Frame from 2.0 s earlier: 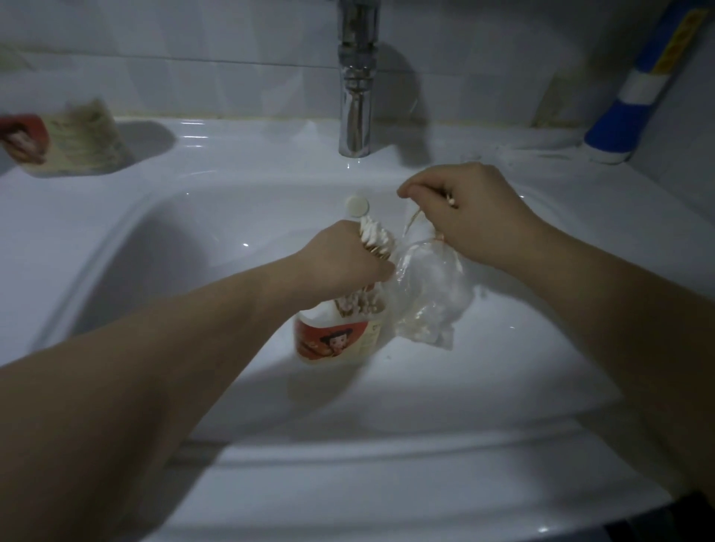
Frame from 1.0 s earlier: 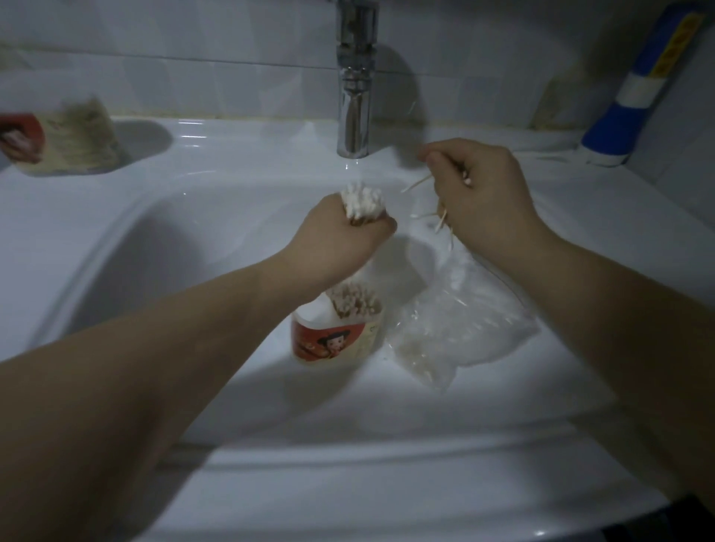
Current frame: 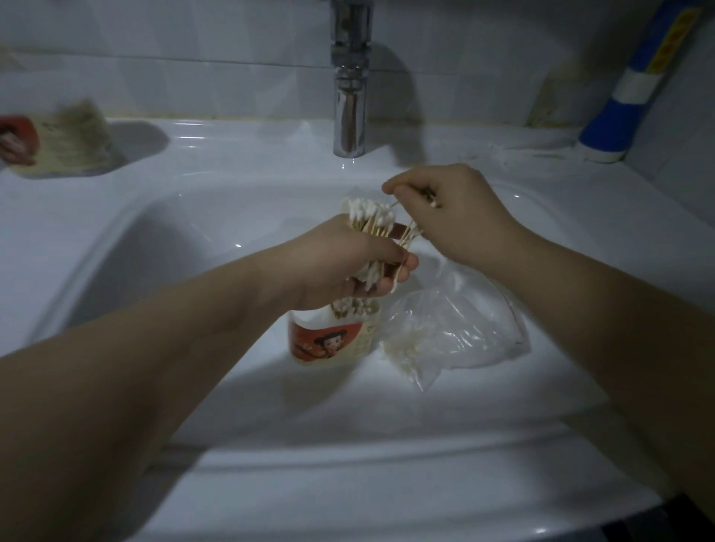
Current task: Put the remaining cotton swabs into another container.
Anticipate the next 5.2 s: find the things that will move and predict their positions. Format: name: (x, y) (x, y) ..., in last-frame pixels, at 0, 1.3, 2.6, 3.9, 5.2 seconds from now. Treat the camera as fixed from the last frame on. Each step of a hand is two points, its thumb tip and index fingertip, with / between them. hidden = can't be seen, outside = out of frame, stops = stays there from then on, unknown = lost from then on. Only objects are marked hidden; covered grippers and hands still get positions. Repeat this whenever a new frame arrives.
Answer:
clear plastic bag: (450, 330) (450, 330) (450, 330) (450, 330) (419, 266)
large bundle of cotton swabs: (372, 229) (364, 225) (360, 218) (355, 229) (345, 224)
few loose cotton swabs: (410, 224) (382, 203) (374, 196) hidden hidden
left hand: (408, 255)/(414, 245) (402, 237)/(397, 239) (403, 216)/(405, 220) (388, 221)/(397, 229) (373, 231)/(372, 225)
right hand: (400, 186)/(384, 186) (401, 197)/(372, 187) (385, 186)/(364, 166) (363, 294)/(353, 179) (412, 272)/(386, 222)

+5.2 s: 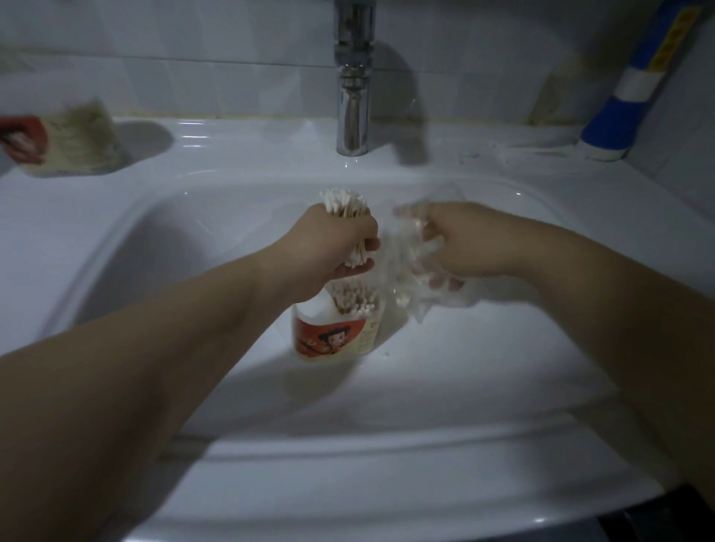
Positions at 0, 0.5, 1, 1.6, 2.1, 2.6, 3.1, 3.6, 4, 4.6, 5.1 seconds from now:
clear plastic bag: (422, 263) (421, 234) (417, 212) (404, 213) (412, 207) (439, 289) stops
large bundle of cotton swabs: (349, 221) (354, 221) (333, 215) (299, 199) (321, 207) (326, 202) (369, 203) (374, 207) (377, 216) (360, 210) (378, 218)
small bunch of cotton swabs: hidden (402, 217) (431, 203) (475, 194) (507, 121) (470, 141) (413, 197) (411, 200) (419, 203) (430, 195) (421, 199)
left hand: (376, 229)/(376, 222) (389, 238)/(394, 219) (362, 232)/(358, 219) (315, 226)/(315, 212) (333, 230)/(329, 230) (337, 220)/(329, 230) (403, 233)/(396, 223) (385, 237)/(382, 225) (385, 248)/(392, 247) (384, 216)/(387, 223) (393, 241)/(393, 242)
right hand: (415, 270)/(389, 220) (403, 254)/(378, 207) (423, 231)/(416, 222) (474, 199)/(465, 201) (509, 101)/(494, 103) (474, 123)/(460, 128) (397, 187)/(387, 197) (400, 183)/(403, 199) (411, 194)/(410, 200) (425, 185)/(425, 195) (408, 192)/(412, 202)

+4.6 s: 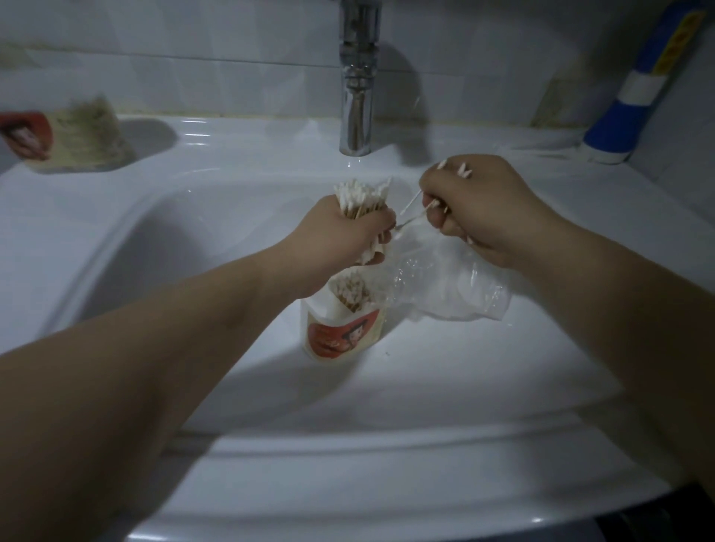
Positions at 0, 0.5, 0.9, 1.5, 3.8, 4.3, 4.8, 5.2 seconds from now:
large bundle of cotton swabs: (363, 210) (381, 217) (366, 206) (376, 213) (378, 219) (387, 236) (386, 241) (362, 211)
small bunch of cotton swabs: (433, 196) (425, 200) (430, 203) (425, 217) hidden hidden hidden hidden
left hand: (387, 216)/(390, 223) (396, 241)/(396, 242) (397, 202)/(401, 205) (410, 224)/(409, 225) (401, 241)/(406, 240) unknown
right hand: (428, 185)/(429, 196) (411, 192)/(415, 202) (400, 190)/(409, 196) (412, 187)/(391, 188) (361, 199)/(358, 180) (367, 200)/(380, 232) (380, 192)/(387, 226) (387, 154)/(384, 193)

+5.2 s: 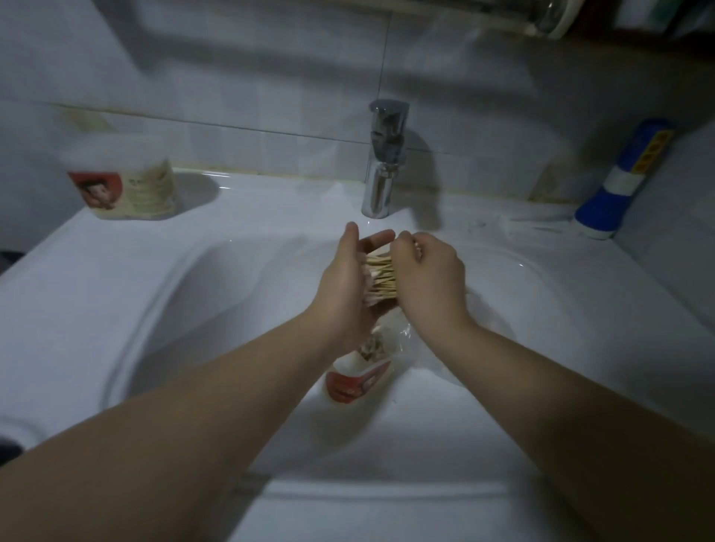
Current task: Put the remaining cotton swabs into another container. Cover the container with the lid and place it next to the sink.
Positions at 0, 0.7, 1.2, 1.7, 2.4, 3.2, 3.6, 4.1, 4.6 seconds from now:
clear cotton swab container with red and cream label: (360, 370) (360, 370) (360, 370) (360, 370) (350, 371) (342, 371) (337, 373) (337, 374) (356, 361)
large bundle of cotton swabs: (382, 276) (378, 269) (372, 278) (380, 284) (356, 331) (351, 350) (352, 346) stops
left hand: (348, 227)/(388, 238) (343, 221)/(384, 234) (341, 219)/(381, 244) (357, 232)/(394, 254) (318, 296)/(329, 290) (310, 289)/(328, 283) (313, 285)/(332, 280) (316, 282)/(330, 279) (331, 282)/(350, 266)
right hand: (407, 232)/(403, 264) (400, 249)/(380, 262) (386, 244)/(386, 268) (383, 247)/(387, 264) (347, 293)/(368, 309) (335, 338)/(355, 334) (334, 343)/(355, 342) (314, 410)/(313, 319) (386, 273)/(386, 259)

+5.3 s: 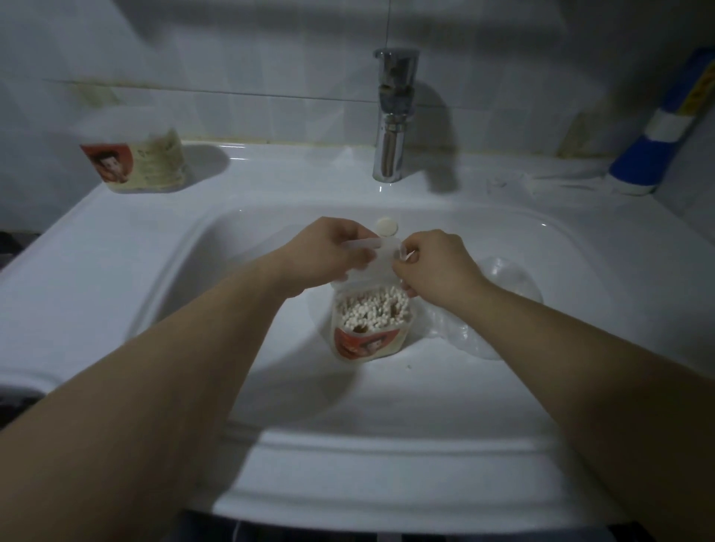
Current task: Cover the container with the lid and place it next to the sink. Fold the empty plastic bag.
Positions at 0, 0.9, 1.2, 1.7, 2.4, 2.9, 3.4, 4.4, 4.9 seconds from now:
clear cotton swab container with red and cream label: (371, 324) (366, 324) (365, 323) (364, 325) (367, 234) (260, 152) (246, 142) (251, 146) (251, 146)
clear plastic bag: (475, 324) (475, 324) (475, 324) (475, 324) (475, 324) (475, 324) (472, 331) (467, 344) (404, 323)
left hand: (370, 253)/(377, 246) (367, 251)/(368, 245) (388, 267)/(378, 273) (359, 333)/(364, 308) (357, 243)/(348, 203) (235, 148)/(227, 116) (224, 166)/(216, 113) (351, 300)/(360, 290) (344, 250)/(354, 258)
right hand: (398, 262)/(397, 267) (378, 281)/(389, 284) (388, 271)/(394, 272) (387, 344)/(401, 318) (385, 245)/(416, 225) (280, 155)/(299, 137) (265, 141)/(276, 121) (440, 284)/(449, 260) (404, 249)/(413, 239)

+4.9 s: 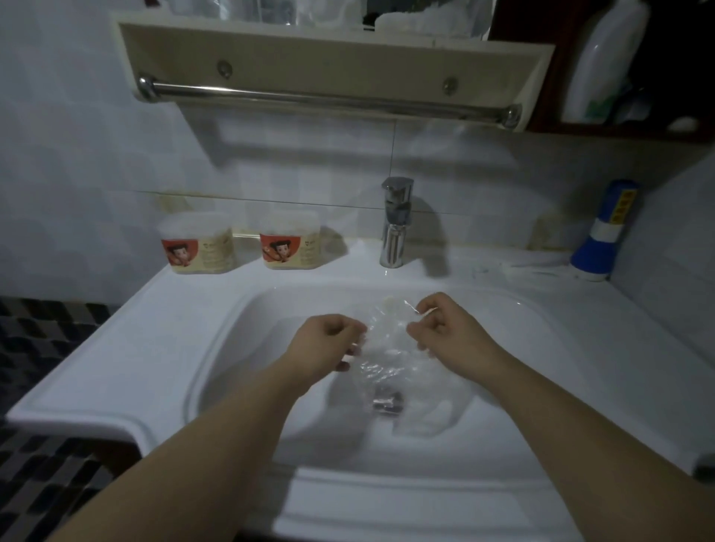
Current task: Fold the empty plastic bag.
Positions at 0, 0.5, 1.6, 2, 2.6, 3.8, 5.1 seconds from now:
clear plastic bag: (408, 369) (390, 365) (381, 357) (377, 327) (407, 349) (392, 389) (412, 367)
left hand: (359, 322)/(366, 329) (363, 320)/(364, 328) (355, 294)/(350, 313) (328, 286)/(339, 293) (376, 357)/(376, 336) (367, 322)/(361, 329) (394, 346)/(379, 310)
right hand: (406, 322)/(414, 314) (404, 323)/(411, 316) (429, 292)/(433, 294) (397, 369)/(387, 344) (414, 296)/(406, 314) (432, 280)/(425, 298) (425, 283)/(434, 325)

